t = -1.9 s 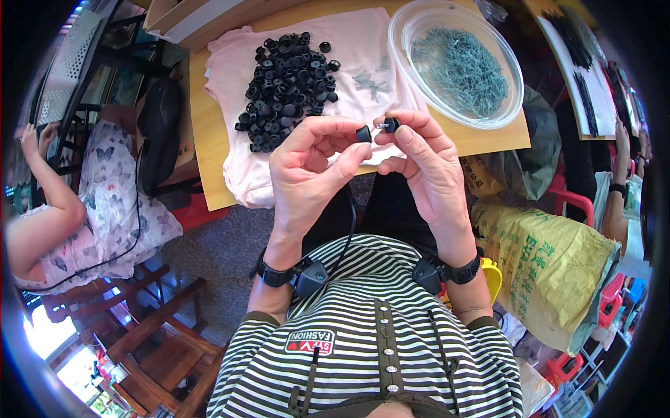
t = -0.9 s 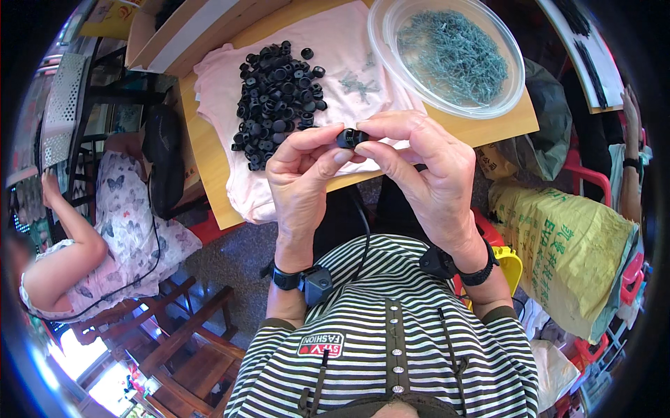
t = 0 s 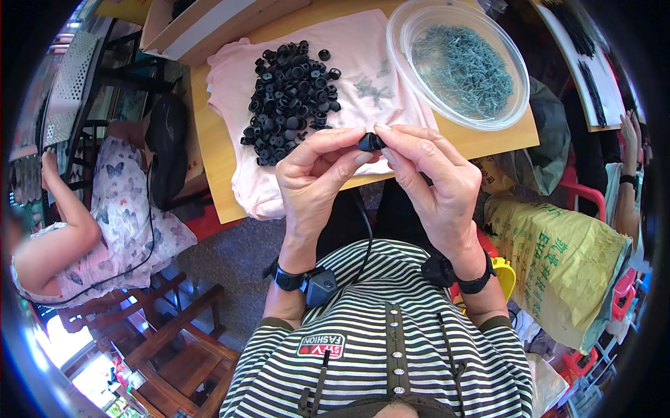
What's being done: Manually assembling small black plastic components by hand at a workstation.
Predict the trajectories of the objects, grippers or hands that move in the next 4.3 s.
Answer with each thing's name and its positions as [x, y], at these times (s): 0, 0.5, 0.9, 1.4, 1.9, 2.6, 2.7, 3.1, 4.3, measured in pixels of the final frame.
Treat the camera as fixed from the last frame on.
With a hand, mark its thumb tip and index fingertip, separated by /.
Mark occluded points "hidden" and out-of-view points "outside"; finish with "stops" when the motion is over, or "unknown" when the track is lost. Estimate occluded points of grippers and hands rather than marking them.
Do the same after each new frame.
black plastic cap: [366, 143] [374, 143] [382, 143] [384, 131] hidden hidden hidden hidden hidden
small black plastic insert: [378, 141] [384, 137] [387, 135] [386, 127] hidden hidden hidden hidden hidden
small black plastic insert: hidden hidden hidden hidden hidden [339, 106] [339, 106] [380, 128] [371, 135]
left hand: [360, 159]/[356, 131] [371, 161]/[365, 136] [381, 160]/[372, 141] [381, 148]/[374, 129] [282, 127]/[288, 115] [321, 168]/[318, 157] [330, 163]/[327, 151] [341, 119]/[337, 113] [341, 142]/[340, 130]
right hand: [389, 158]/[385, 132] [391, 149]/[389, 128] [393, 150]/[390, 125] [393, 139]/[394, 123] outside [350, 112]/[352, 101] [347, 114]/[352, 102] [381, 138]/[386, 124] [389, 137]/[368, 129]

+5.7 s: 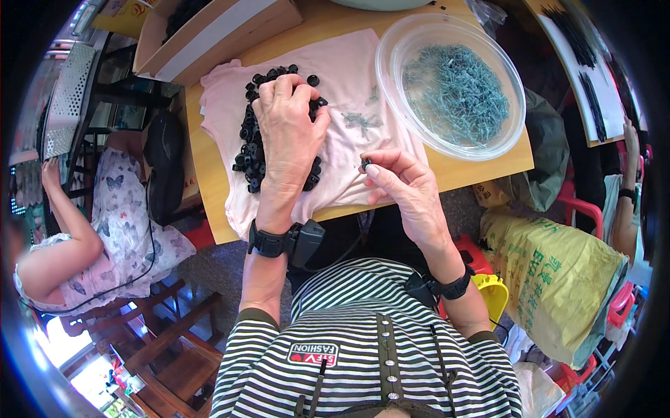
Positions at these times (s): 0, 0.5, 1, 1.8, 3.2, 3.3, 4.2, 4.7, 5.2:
small black plastic insert: [365, 164] [370, 167] [363, 172] [349, 179] [363, 171] [366, 171] [349, 140] [347, 154] [355, 151]
black plastic cap: hidden [347, 168] [337, 174] [332, 174] [356, 176] [362, 179] [347, 146] [345, 157] [351, 158]
tiny metal spring: hidden [360, 166] [352, 173] [338, 179] hidden hidden hidden hidden hidden
left hand: [322, 109]/[315, 95] [338, 177]/[330, 159] [336, 188]/[328, 162] [320, 187]/[320, 158] [351, 193]/[344, 169] [355, 191]/[349, 172] [339, 162]/[334, 141] [342, 173]/[332, 147] [343, 171]/[340, 152]
right hand: [372, 171]/[365, 160] [380, 177]/[368, 157] [382, 176]/[362, 164] [359, 190]/[359, 170] [370, 191]/[369, 164] [373, 189]/[370, 161] [365, 158]/[355, 131] [363, 170]/[355, 145] [362, 180]/[359, 148]

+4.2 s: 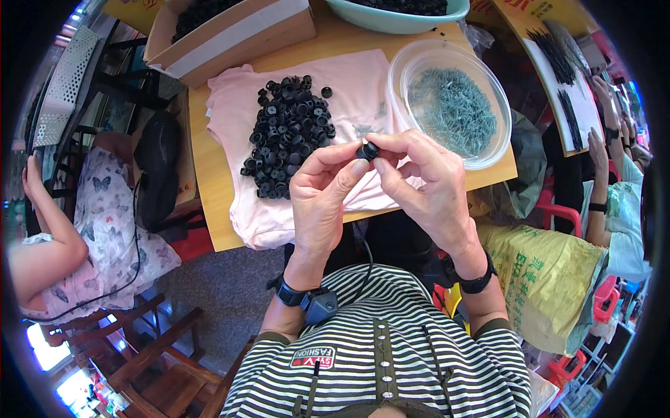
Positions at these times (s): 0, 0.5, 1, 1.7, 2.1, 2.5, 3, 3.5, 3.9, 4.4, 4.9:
small black plastic insert: [371, 147] [370, 159] [375, 157] [377, 158] [379, 169] [383, 172] [390, 167] [390, 159] [389, 150] [394, 160] [386, 153]
black plastic cap: [365, 153] [365, 162] [371, 163] [374, 162] [375, 170] [379, 174] [384, 170] [387, 163] [387, 155] [388, 162] [385, 157]
left hand: [358, 168]/[353, 147] [361, 177]/[353, 153] [363, 175]/[360, 158] [365, 173]/[361, 156] [368, 181]/[364, 160] [375, 187]/[376, 168] [378, 188]/[376, 166] [377, 174]/[373, 161] [377, 167]/[377, 148] [384, 177]/[380, 154] [359, 157]/[372, 151]
right hand: [383, 164]/[377, 139] [383, 175]/[378, 151] [378, 185]/[381, 154] [384, 178]/[383, 156] [392, 179]/[393, 164] [392, 182]/[398, 169] [396, 179]/[396, 159] [392, 172]/[400, 151] [398, 170]/[410, 136] [403, 166]/[400, 145] [388, 168]/[397, 145]

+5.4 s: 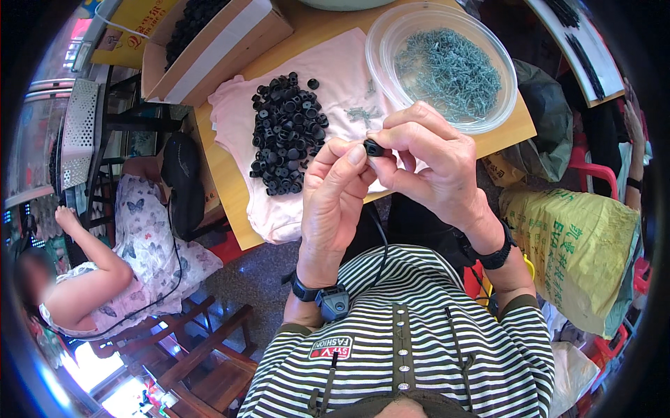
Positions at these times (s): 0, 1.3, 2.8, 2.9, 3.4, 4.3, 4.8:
left hand: [353, 152]/[355, 151] [305, 142]/[353, 131] [330, 196]/[327, 185] [330, 196]/[326, 185] [334, 196]/[329, 189] [328, 191]/[330, 179] [326, 193]/[329, 179]
right hand: [378, 157]/[383, 142] [381, 29]/[385, 12] [328, 163]/[335, 154] [320, 163]/[327, 154] [320, 166]/[321, 161] [397, 55]/[402, 51] outside

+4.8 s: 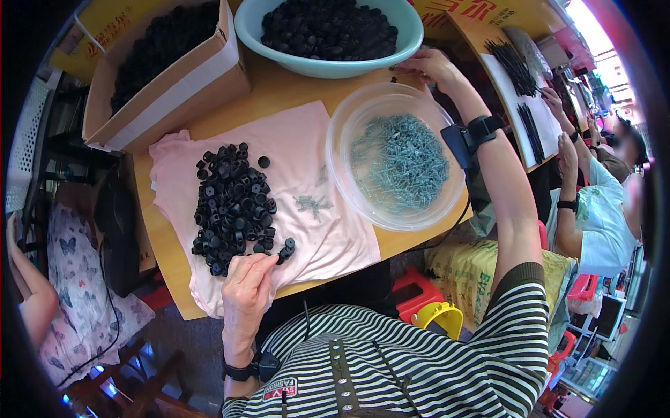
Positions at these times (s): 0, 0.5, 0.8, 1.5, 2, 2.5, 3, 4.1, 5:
small black plastic insert: hidden hidden hidden [322, 228] [324, 230] [326, 232] [329, 233] [319, 277] [321, 252]
tiny metal spring: hidden hidden hidden hidden hidden hidden [319, 242] [313, 277] hidden
left hand: [268, 271]/[272, 259] [263, 270]/[268, 258] [264, 267]/[270, 257] [274, 243]/[274, 237] [302, 190]/[298, 184] [297, 200]/[297, 194] [310, 242]/[309, 226] [310, 288]/[309, 277] [281, 255]/[274, 245]
right hand: [396, 63]/[396, 62] [418, 78]/[409, 77] [330, 215]/[323, 202] [327, 233]/[330, 223] [318, 251]/[314, 243] [322, 257]/[314, 247] [343, 240]/[328, 224] [331, 281]/[318, 268] [331, 258]/[322, 245]

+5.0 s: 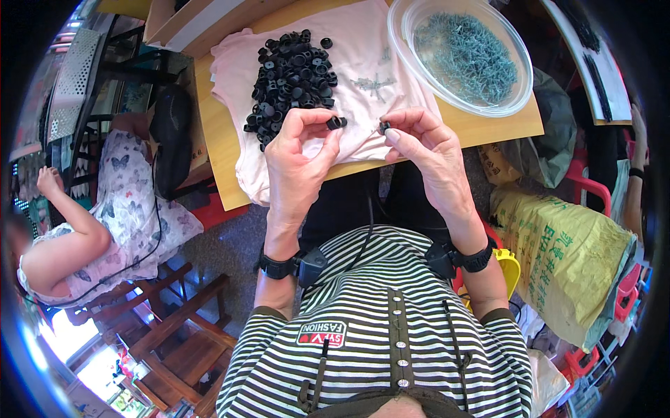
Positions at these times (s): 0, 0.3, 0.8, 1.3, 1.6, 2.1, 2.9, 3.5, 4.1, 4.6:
small black plastic insert: [383, 127] [379, 125] [390, 126] [392, 129] [369, 132] [375, 131] [381, 125] [379, 111] hidden hidden
black plastic cap: [335, 123] [356, 137] [362, 136] [351, 134] [347, 131] [364, 134] [372, 130] [374, 118] hidden hidden
tiny metal spring: hidden hidden [380, 128] [381, 131] [358, 132] hidden hidden hidden hidden hidden
left hand: [339, 133]/[333, 120] [353, 148]/[350, 124] [358, 148]/[349, 121] [344, 143]/[345, 117] [333, 144]/[332, 115] [359, 148]/[349, 119] [365, 148]/[358, 118] [369, 131]/[361, 114] [303, 77]/[306, 58] [296, 126]/[297, 116]
right hand: [393, 133]/[384, 122] [388, 132]/[378, 119] [407, 132]/[388, 117] [401, 141]/[394, 117] [381, 147]/[377, 119] [385, 145]/[385, 117] [389, 137]/[390, 119] [382, 128]/[381, 102] [374, 3]/outside [356, 118]/[353, 107]

